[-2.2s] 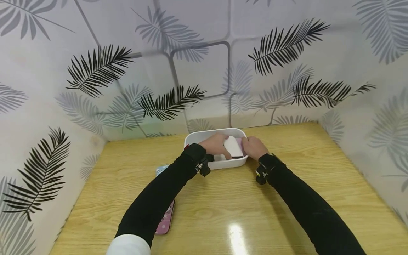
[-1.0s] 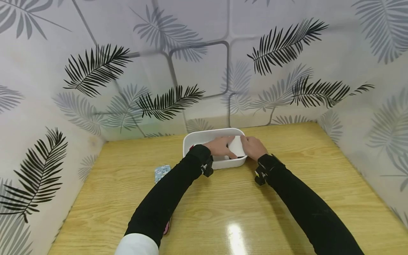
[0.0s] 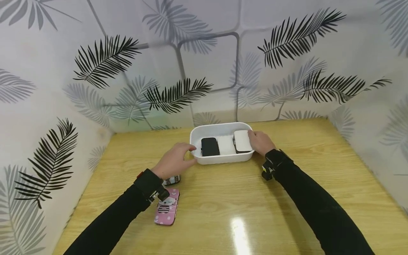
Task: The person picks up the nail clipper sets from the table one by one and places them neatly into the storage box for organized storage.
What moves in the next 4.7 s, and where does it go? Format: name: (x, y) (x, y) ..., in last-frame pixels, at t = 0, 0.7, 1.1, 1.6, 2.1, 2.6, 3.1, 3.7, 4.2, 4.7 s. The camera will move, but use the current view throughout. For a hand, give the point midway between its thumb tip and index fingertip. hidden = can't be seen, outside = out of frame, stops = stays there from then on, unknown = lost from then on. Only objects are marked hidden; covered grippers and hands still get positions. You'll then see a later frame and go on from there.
blue cartoon nail clipper case: (171, 178) (172, 172) (182, 160) (210, 142) (225, 137) (226, 142) stops
left hand: (198, 153) (182, 168) (192, 157) (215, 140) (228, 135) (223, 140) stops

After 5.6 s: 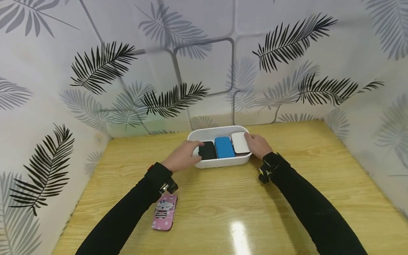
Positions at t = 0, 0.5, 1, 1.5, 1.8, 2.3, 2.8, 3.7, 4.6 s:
pink cat-print nail clipper case: (164, 212) (165, 212) (167, 211) (177, 188) (188, 166) (203, 146) (209, 148) stops
left hand: (204, 149) (183, 195) (178, 210) (188, 187) (197, 164) (210, 144) (216, 146) (200, 136) (193, 137)

